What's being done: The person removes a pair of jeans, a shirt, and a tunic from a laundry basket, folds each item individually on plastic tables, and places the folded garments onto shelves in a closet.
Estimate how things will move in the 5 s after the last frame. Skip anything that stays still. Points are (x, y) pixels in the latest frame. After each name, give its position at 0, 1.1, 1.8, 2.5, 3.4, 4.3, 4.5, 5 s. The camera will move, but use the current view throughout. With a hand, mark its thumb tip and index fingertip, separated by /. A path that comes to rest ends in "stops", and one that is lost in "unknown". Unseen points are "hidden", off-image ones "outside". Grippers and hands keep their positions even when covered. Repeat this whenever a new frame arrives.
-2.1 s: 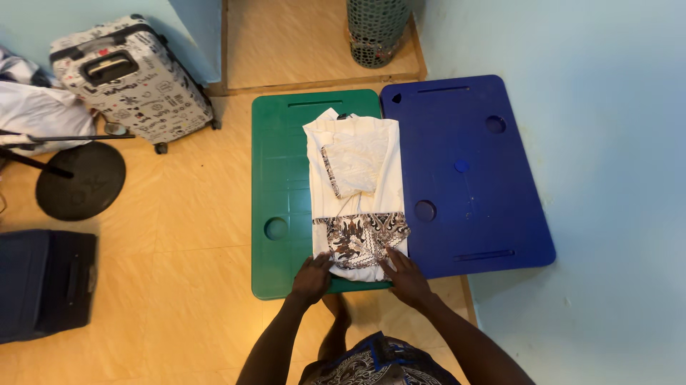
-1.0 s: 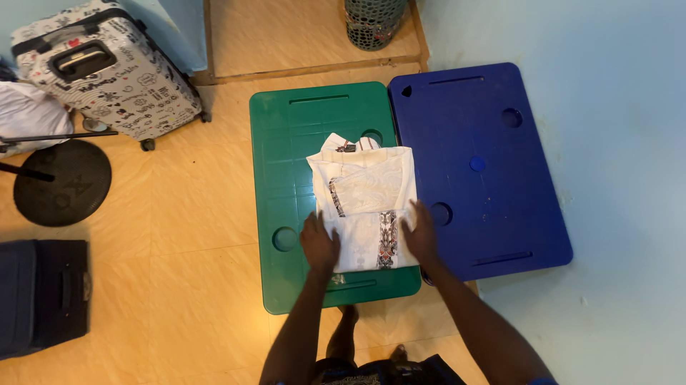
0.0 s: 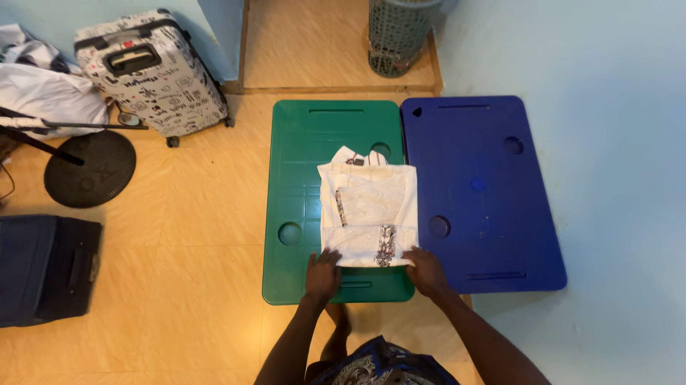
white shirt with brown patterned stripes: (369, 211) (370, 222) (370, 240) (361, 258) (357, 258) (372, 234) (372, 234) (366, 236)
left hand: (337, 267)/(340, 256) (347, 281)/(348, 267) (339, 290)/(343, 282) (329, 258)/(329, 252) (325, 300)/(337, 278) (331, 215)/(331, 206) (362, 237)/(357, 214) (320, 249)/(305, 231)
right hand: (409, 267)/(405, 257) (402, 276)/(399, 269) (406, 293)/(406, 290) (401, 257)/(406, 253) (394, 302)/(379, 277) (404, 217)/(411, 210) (389, 233)/(394, 211) (366, 267)/(372, 239)

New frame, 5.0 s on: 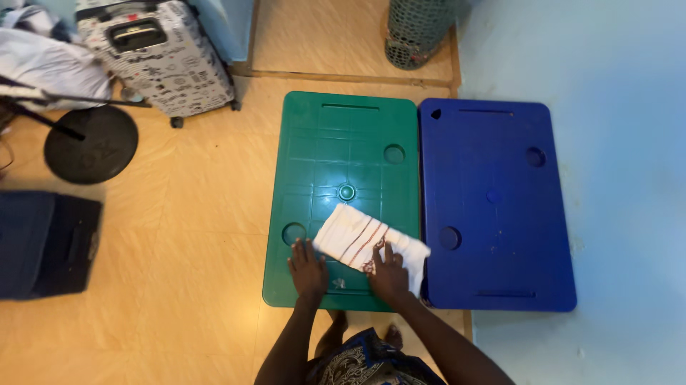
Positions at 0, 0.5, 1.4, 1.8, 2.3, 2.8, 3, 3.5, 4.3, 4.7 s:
white shirt with brown patterned stripes: (371, 245) (344, 249) (347, 258) (358, 202) (360, 267) (364, 252) (361, 272) (328, 301) (118, 274) (107, 213)
left hand: (324, 256)/(309, 237) (322, 258)/(312, 253) (337, 248)/(338, 238) (340, 222)/(344, 206) (345, 295)/(349, 280) (357, 244)/(346, 243) (354, 257)/(344, 253) (306, 284)/(307, 282) (71, 282)/(99, 265) (61, 216)/(88, 205)
right hand: (369, 276)/(376, 247) (360, 254)/(373, 226) (358, 235)/(363, 229) (365, 220)/(366, 196) (371, 298)/(368, 282) (372, 249)/(397, 239) (367, 266)/(380, 262) (336, 287)/(332, 288) (125, 247)/(128, 249) (124, 187)/(124, 200)

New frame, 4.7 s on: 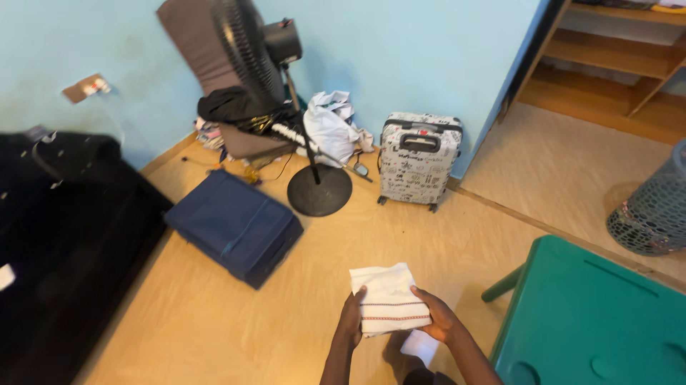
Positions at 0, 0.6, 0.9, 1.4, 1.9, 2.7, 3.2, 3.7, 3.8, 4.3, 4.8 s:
white shirt with brown patterned stripes: (388, 299) (470, 155) (514, 120) (586, 54) (637, 19) outside outside outside outside outside outside
left hand: (364, 288)/(371, 284) (435, 192)/(426, 195) (482, 166)/(482, 171) (548, 110)/(548, 117) (592, 77)/(590, 83) (600, 44)/(595, 51) (581, 12)/(579, 20) outside/(605, 1) outside (641, 12)/(635, 13) (667, 14)/(665, 16)
right hand: (415, 289)/(399, 294) (480, 198)/(470, 198) (518, 177)/(505, 180) (580, 113)/(576, 120) (621, 78)/(609, 84) (644, 33)/(630, 42) outside/(609, 6) (641, 3)/(639, 9) outside/(654, 7) (661, 8)/outside (674, 16)/(670, 22)

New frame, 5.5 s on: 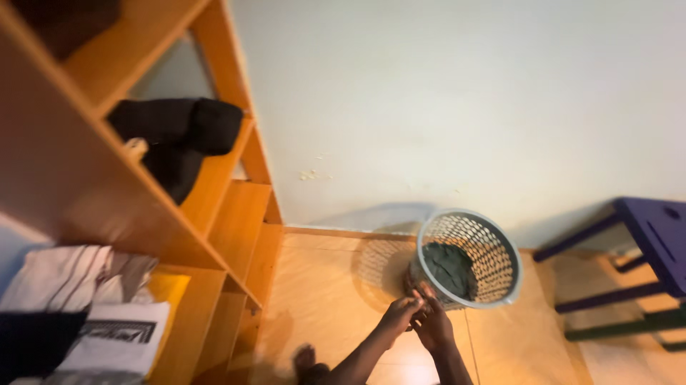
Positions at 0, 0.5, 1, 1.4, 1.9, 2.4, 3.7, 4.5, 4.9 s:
green polo tunic: (447, 269) (447, 269) (447, 269) (447, 269) (448, 292) (452, 287) outside outside outside
left hand: (418, 300)/(424, 306) (486, 313)/(484, 326) (467, 296)/(462, 307) (455, 291)/(445, 299) (447, 288)/(433, 288) (442, 307)/(433, 310) outside outside outside
right hand: (430, 297)/(423, 285) (506, 341)/(494, 333) (517, 321)/(500, 319) (498, 296)/(492, 297) (451, 287)/(453, 282) (462, 302)/(458, 296) outside outside outside

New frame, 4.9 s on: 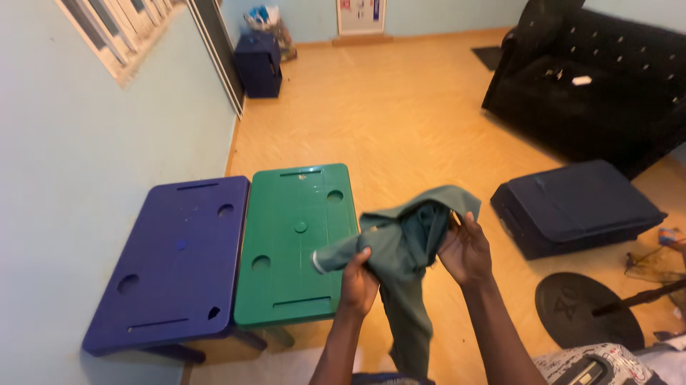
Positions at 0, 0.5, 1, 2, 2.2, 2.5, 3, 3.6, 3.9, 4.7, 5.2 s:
green polo tunic: (403, 251) (392, 192) (373, 146) (250, 186) (266, 200) (275, 201) (284, 197) (291, 203) (294, 212) stops
left hand: (366, 250)/(378, 234) (361, 179)/(375, 168) (334, 166)/(328, 159) (208, 218)/(197, 238) (294, 234)/(297, 240) (335, 216)/(337, 223) (349, 208)/(350, 217) (352, 238)/(350, 247) (356, 232)/(355, 236) (337, 117)/(338, 119) (305, 115)/(307, 117)
right hand: (471, 213)/(446, 201) (412, 206)/(394, 206) (407, 114)/(400, 108) (196, 158)/(186, 136) (297, 188)/(288, 173) (346, 173)/(339, 150) (343, 164)/(345, 166) (341, 158)/(343, 160) (357, 160)/(356, 167) (344, 84)/(340, 95) (313, 95)/(310, 103)

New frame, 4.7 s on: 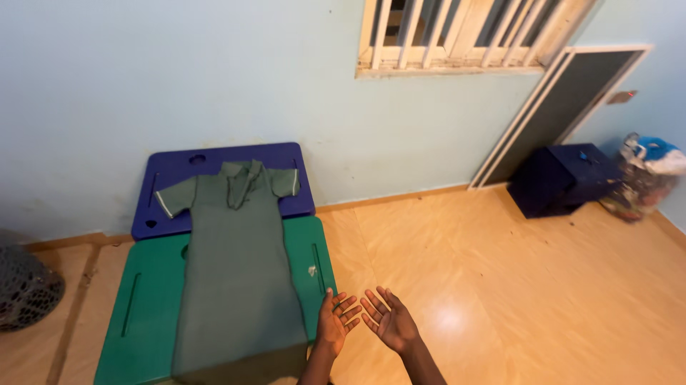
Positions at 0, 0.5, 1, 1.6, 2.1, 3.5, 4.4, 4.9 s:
green polo tunic: (238, 273) (238, 273) (238, 273) (238, 273) (238, 273) (230, 248) (244, 249) (243, 237)
left hand: (328, 290)/(345, 294) (332, 246)/(349, 250) (322, 229)/(333, 230) (309, 208)/(317, 211) (285, 198)/(289, 201) (280, 174)/(282, 178) (244, 180)/(251, 189) (276, 193)/(268, 204)
right hand: (387, 291)/(377, 288) (382, 250)/(375, 250) (364, 206)/(359, 210) (344, 182)/(339, 186) (299, 169)/(295, 173) (276, 157)/(281, 167) (244, 152)/(247, 161) (265, 175)/(255, 178)

